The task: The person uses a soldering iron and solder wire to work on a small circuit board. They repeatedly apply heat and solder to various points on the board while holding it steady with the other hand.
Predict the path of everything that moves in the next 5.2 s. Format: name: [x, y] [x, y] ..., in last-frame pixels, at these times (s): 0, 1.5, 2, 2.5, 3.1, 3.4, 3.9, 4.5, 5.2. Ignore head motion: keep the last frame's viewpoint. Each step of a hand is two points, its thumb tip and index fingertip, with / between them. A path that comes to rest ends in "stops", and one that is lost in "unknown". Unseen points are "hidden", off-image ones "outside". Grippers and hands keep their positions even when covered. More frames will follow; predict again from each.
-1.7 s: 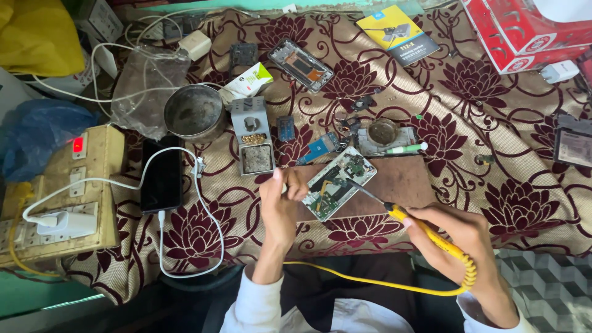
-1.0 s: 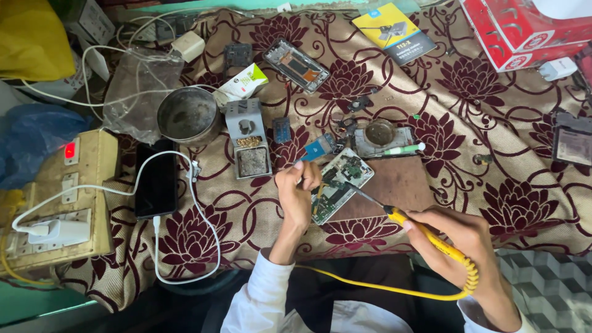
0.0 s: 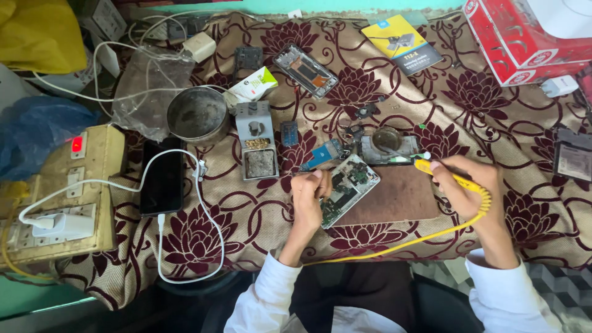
yellow soldering iron: [431, 169] [437, 171] [409, 227] [407, 222] [404, 199] [402, 189] [406, 188] [410, 189] [418, 195]
right hand: [438, 168]/[436, 170] [442, 170]/[441, 165] [418, 228]/[419, 223] [416, 222]/[417, 219] [412, 199]/[420, 210] [405, 185]/[418, 200] [410, 192]/[410, 196] [418, 197]/[412, 191] [426, 199]/[423, 189]

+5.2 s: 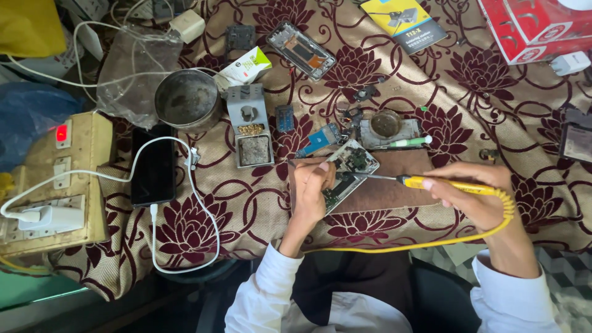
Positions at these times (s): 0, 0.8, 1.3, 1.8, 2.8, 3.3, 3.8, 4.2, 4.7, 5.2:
yellow soldering iron: [422, 183] [419, 197] [412, 190] [409, 182] [415, 186] [414, 188] [416, 169] [414, 178] stops
right hand: [430, 188]/[427, 177] [434, 194]/[430, 194] [423, 188]/[427, 195] [418, 186]/[426, 192] [425, 185]/[438, 203] [421, 189]/[431, 197] [429, 164]/[436, 179] [427, 188]/[426, 182] [422, 175]/[435, 191] [427, 178]/[434, 191]

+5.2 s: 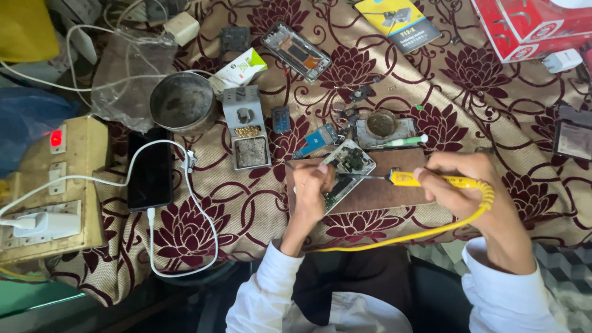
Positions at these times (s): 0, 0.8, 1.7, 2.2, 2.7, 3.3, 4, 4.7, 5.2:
yellow soldering iron: [411, 179] [406, 186] [412, 183] [416, 175] [418, 176] [409, 187] [403, 183] [415, 170] [415, 191]
right hand: [422, 176]/[430, 189] [411, 191]/[424, 198] [421, 190]/[421, 191] [426, 170]/[432, 187] [431, 169]/[432, 186] [423, 186]/[424, 193] [410, 190]/[416, 192] [426, 163]/[429, 178] [428, 194]/[428, 188]

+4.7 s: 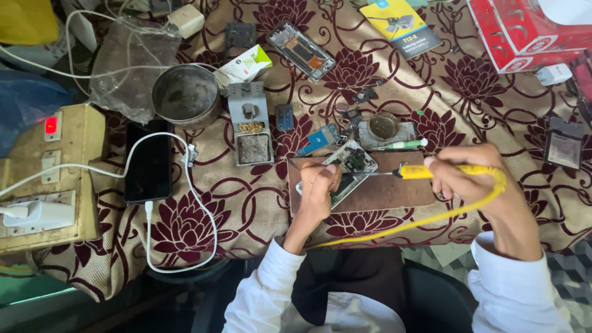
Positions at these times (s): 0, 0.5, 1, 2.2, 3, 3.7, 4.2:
yellow soldering iron: [419, 172] [419, 193] [413, 199] [410, 201] [405, 202] stops
right hand: [430, 166]/[432, 181] [431, 196]/[431, 190] [426, 203]/[425, 198] [427, 202]/[422, 206] [413, 212]/[411, 206] [422, 205]/[421, 213] [414, 214]/[411, 209]

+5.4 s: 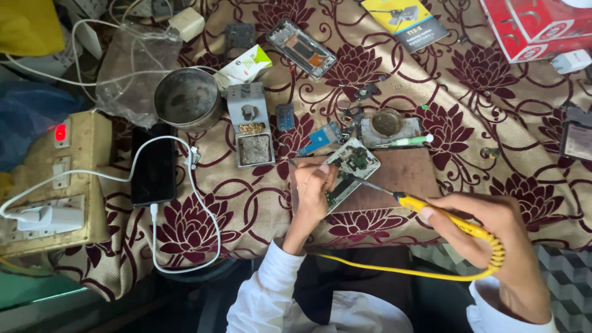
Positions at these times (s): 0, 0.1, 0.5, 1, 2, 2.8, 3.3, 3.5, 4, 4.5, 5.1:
yellow soldering iron: [418, 205] [417, 205] [409, 202] [395, 217] [374, 228] [379, 229] [376, 228] [375, 230] [378, 225] [386, 223] [392, 218]
right hand: [430, 215]/[427, 204] [429, 213]/[425, 200] [426, 206]/[425, 210] [401, 226]/[403, 214] [378, 244]/[379, 235] [386, 240]/[388, 241] [383, 238]/[389, 249] [379, 245]/[383, 246] [385, 239]/[391, 246] [397, 237]/[399, 237] [403, 229]/[407, 230]

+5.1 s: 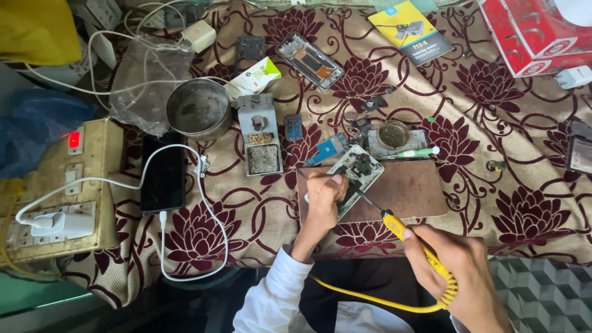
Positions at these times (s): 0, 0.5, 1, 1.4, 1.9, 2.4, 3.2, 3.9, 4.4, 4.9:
yellow soldering iron: [398, 228] [400, 224] [405, 225] [412, 220] stops
right hand: [409, 239]/[413, 240] [414, 232]/[420, 242] [413, 237]/[412, 228] [423, 227]/[428, 235] [430, 224]/[437, 238] [423, 234]/[423, 231] [431, 223]/[434, 236] [424, 226]/[426, 227] [421, 234]/[419, 227] [424, 226]/[431, 232]

